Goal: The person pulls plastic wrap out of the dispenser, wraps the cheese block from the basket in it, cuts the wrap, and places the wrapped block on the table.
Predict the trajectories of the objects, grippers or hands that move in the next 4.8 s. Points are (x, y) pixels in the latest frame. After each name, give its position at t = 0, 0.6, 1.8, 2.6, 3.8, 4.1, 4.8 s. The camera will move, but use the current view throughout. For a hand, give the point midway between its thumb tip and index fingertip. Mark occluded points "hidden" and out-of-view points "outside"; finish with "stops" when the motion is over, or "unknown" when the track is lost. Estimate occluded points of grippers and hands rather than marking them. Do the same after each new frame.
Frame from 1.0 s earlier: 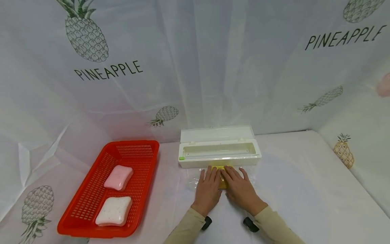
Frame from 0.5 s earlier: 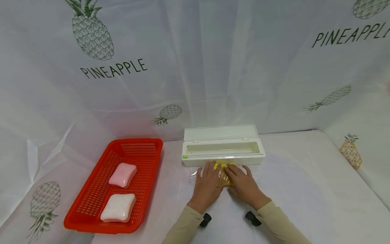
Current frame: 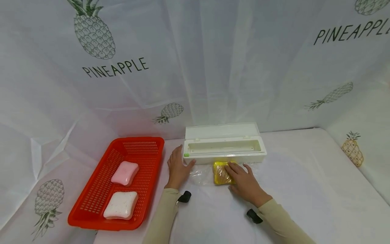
right hand: (230, 179) (228, 179) (188, 155) (193, 155) stops

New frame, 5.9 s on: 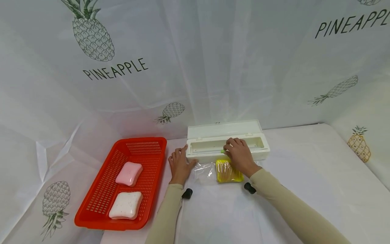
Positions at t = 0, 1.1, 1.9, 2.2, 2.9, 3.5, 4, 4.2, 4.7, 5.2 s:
yellow cheese block: (229, 171) (229, 171) (229, 171) (229, 171) (229, 171) (230, 173) (229, 173) (228, 172) (227, 174) (229, 183)
clear plastic wrap sheet: (228, 171) (228, 171) (228, 171) (228, 171) (228, 169) (227, 174) (227, 174) (225, 173) (227, 174) (231, 188)
green slide cutter: (224, 151) (242, 150) (264, 148) stops
left hand: (193, 154) (193, 154) (192, 154) (192, 154) (202, 164) (197, 171) (194, 171) (195, 165) (226, 179) (226, 183)
right hand: (226, 153) (246, 152) (268, 150) (270, 150) (259, 154) (264, 169) (261, 169) (257, 167) (229, 177) (238, 188)

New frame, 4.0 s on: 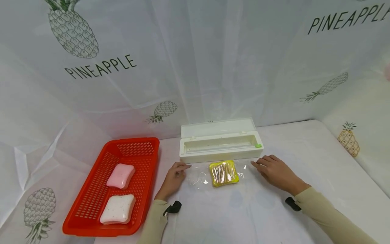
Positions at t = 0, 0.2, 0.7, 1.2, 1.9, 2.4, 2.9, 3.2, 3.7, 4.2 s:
yellow cheese block: (224, 173) (223, 172) (221, 173) (224, 183) stops
clear plastic wrap sheet: (222, 174) (220, 173) (221, 173) (226, 188) (229, 193) (225, 182) stops
left hand: (189, 171) (189, 165) (221, 179) (221, 183) (231, 206) (226, 197) (226, 193) (222, 190) (224, 188) (227, 196)
right hand: (256, 167) (252, 166) (224, 176) (234, 188) (244, 207) (239, 195) (238, 185) (239, 184) (232, 193) (236, 192)

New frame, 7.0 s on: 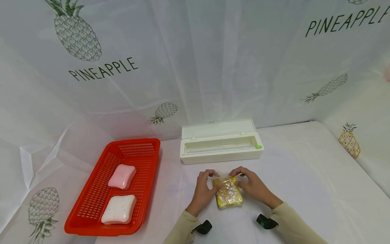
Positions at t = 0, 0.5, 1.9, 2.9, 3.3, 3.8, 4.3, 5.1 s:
yellow cheese block: (229, 192) (230, 195) (232, 196) (231, 194) (236, 192) (259, 181) (277, 173) (282, 170)
clear plastic wrap sheet: (229, 190) (230, 194) (232, 196) (231, 194) (236, 192) (259, 181) (277, 173) (282, 170)
left hand: (221, 182) (225, 193) (229, 197) (223, 198) (228, 196) (253, 186) (271, 177) (268, 171)
right hand: (235, 181) (235, 189) (239, 191) (239, 197) (245, 194) (269, 184) (288, 176) (288, 169)

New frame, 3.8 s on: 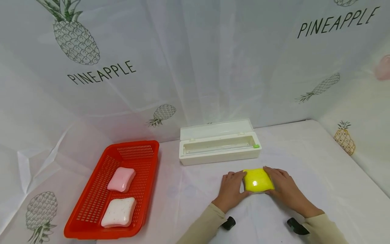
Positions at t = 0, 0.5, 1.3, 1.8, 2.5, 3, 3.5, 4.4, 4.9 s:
yellow cheese block: (258, 180) (276, 171) (278, 168) (281, 171) stops
clear plastic wrap sheet: (258, 180) (276, 171) (278, 168) (281, 171) stops
left hand: (252, 185) (270, 177) (267, 170) (217, 159) (197, 154) (195, 155) (193, 154) (189, 153) (188, 154)
right hand: (267, 183) (286, 175) (286, 168) (253, 156) (242, 153) (243, 151) (244, 149) (248, 148) (251, 147)

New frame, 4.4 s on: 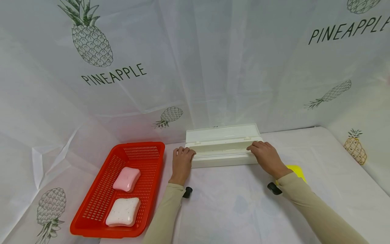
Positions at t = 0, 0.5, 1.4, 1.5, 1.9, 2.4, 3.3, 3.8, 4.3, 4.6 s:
left hand: (195, 156) (194, 157) (192, 154) (192, 154) (192, 154) (191, 153) (189, 149) (188, 147) (188, 145) (188, 144)
right hand: (254, 153) (257, 151) (258, 148) (258, 148) (259, 148) (259, 147) (260, 143) (261, 141) unknown

